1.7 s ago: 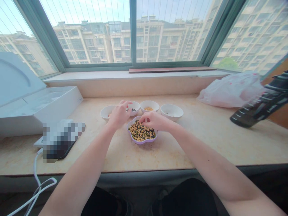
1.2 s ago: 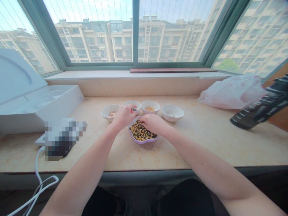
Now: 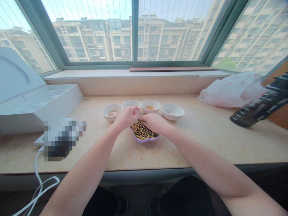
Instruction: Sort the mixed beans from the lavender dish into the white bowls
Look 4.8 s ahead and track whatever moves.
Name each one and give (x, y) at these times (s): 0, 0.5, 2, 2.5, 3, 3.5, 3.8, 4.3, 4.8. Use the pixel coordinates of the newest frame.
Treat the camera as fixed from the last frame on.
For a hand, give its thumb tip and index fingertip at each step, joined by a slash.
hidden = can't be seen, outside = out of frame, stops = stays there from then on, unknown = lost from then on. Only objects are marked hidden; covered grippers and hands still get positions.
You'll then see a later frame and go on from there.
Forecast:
yellow soybean: hidden (142, 121) (149, 108) (151, 106) (148, 106) (151, 104) (154, 102) (155, 105) hidden
left hand: (138, 113)/(140, 112) (138, 115)/(140, 113) (137, 114)/(139, 114) (137, 115)/(139, 115) (137, 116)/(140, 118) (139, 117)/(139, 120) (138, 117)/(139, 120) (138, 118)/(139, 121) (137, 126)/(138, 129)
right hand: (143, 122)/(143, 124) (143, 122)/(144, 125) (150, 104)/(152, 107) (149, 104)/(151, 108) (147, 107)/(146, 108) (151, 104)/(150, 106) (154, 103)/(153, 104) (156, 105)/(154, 107) (151, 107)/(149, 108)

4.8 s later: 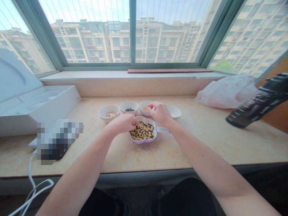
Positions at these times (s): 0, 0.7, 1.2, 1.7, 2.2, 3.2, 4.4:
black bean: hidden hidden hidden hidden (147, 130) (143, 116) (135, 104)
left hand: (134, 127)/(135, 131) (141, 133)/(141, 136) (142, 133)/(143, 137) (143, 132)/(142, 137) (144, 131)/(143, 136) (143, 118)/(142, 119) (134, 103)/(133, 105)
right hand: (148, 108)/(147, 109) (145, 110)/(144, 112) (143, 111)/(143, 113) (143, 112)/(142, 114) (143, 112)/(142, 114) (143, 112)/(142, 115) (141, 121)/(140, 122)

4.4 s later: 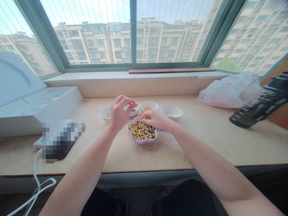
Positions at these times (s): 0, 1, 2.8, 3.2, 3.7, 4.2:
small green mung bean: hidden hidden hidden (137, 121) (143, 111) (143, 111)
left hand: (135, 103)/(134, 105) (130, 108)/(131, 107) (136, 116)/(138, 115) stops

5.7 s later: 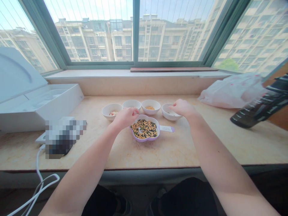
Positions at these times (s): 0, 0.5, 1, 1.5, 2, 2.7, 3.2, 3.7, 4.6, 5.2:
black bean: hidden hidden hidden hidden (146, 126) (144, 119) (139, 102) (142, 106) (133, 105) hidden
left hand: (137, 115)/(139, 115) (139, 121)/(140, 122) (139, 129)/(140, 133) (139, 127)/(139, 132) (142, 128)/(145, 132) (140, 122)/(144, 124) (138, 102)/(139, 97) (141, 106)/(144, 101) (132, 105)/(135, 104) (137, 110)/(137, 110)
right hand: (170, 109)/(171, 111) (147, 116)/(147, 119) (146, 117)/(146, 120) (148, 120)/(144, 122) (149, 120)/(144, 122) (147, 120)/(145, 123) (146, 119)/(144, 122) (146, 119)/(144, 123) (147, 120)/(144, 122) (145, 124)/(144, 127)

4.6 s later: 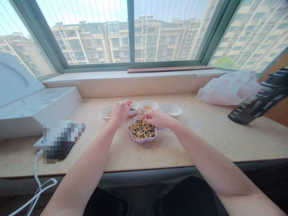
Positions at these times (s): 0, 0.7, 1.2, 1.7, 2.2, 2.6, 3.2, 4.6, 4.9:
yellow soybean: hidden hidden hidden (142, 124) (140, 119) (139, 116) (142, 111) (145, 110) (148, 105)
left hand: (129, 106)/(132, 105) (135, 111)/(135, 111) (137, 112)/(137, 112) (137, 112)/(138, 113) (138, 113)/(138, 113) (138, 113)/(138, 112) (137, 113)/(138, 112) (137, 115)/(139, 115) (137, 115)/(139, 116)
right hand: (145, 120)/(142, 122) (143, 125)/(143, 128) (143, 125)/(142, 128) (144, 124)/(143, 127) (144, 120)/(139, 122) (140, 117)/(138, 119) (142, 110)/(144, 111) (141, 107)/(145, 114) (147, 105)/(147, 107)

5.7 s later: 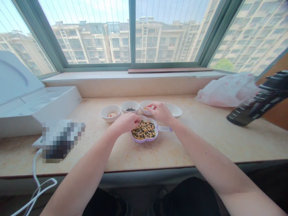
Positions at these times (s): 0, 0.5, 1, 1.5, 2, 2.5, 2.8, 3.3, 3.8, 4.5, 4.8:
small green mung bean: hidden hidden (142, 127) (142, 114) (132, 106) (135, 104) (142, 110) (144, 112) (145, 108) (167, 111) hidden
left hand: (137, 123)/(138, 127) (138, 128)/(140, 133) (138, 127)/(140, 132) (140, 115)/(144, 115) (130, 98)/(129, 95) (137, 103)/(134, 98) (142, 112)/(145, 108) (142, 114)/(145, 113) (139, 119)/(143, 119) (132, 121)/(135, 123) (132, 123)/(132, 121)
right hand: (147, 108)/(146, 110) (144, 111)/(143, 113) (143, 112)/(143, 114) (143, 113)/(142, 115) (143, 114)/(142, 116) (143, 114)/(142, 116) (142, 112)/(141, 115) (141, 115)/(141, 117) (146, 108)/(146, 111) (168, 113)/(167, 113) (166, 110)/(164, 110)

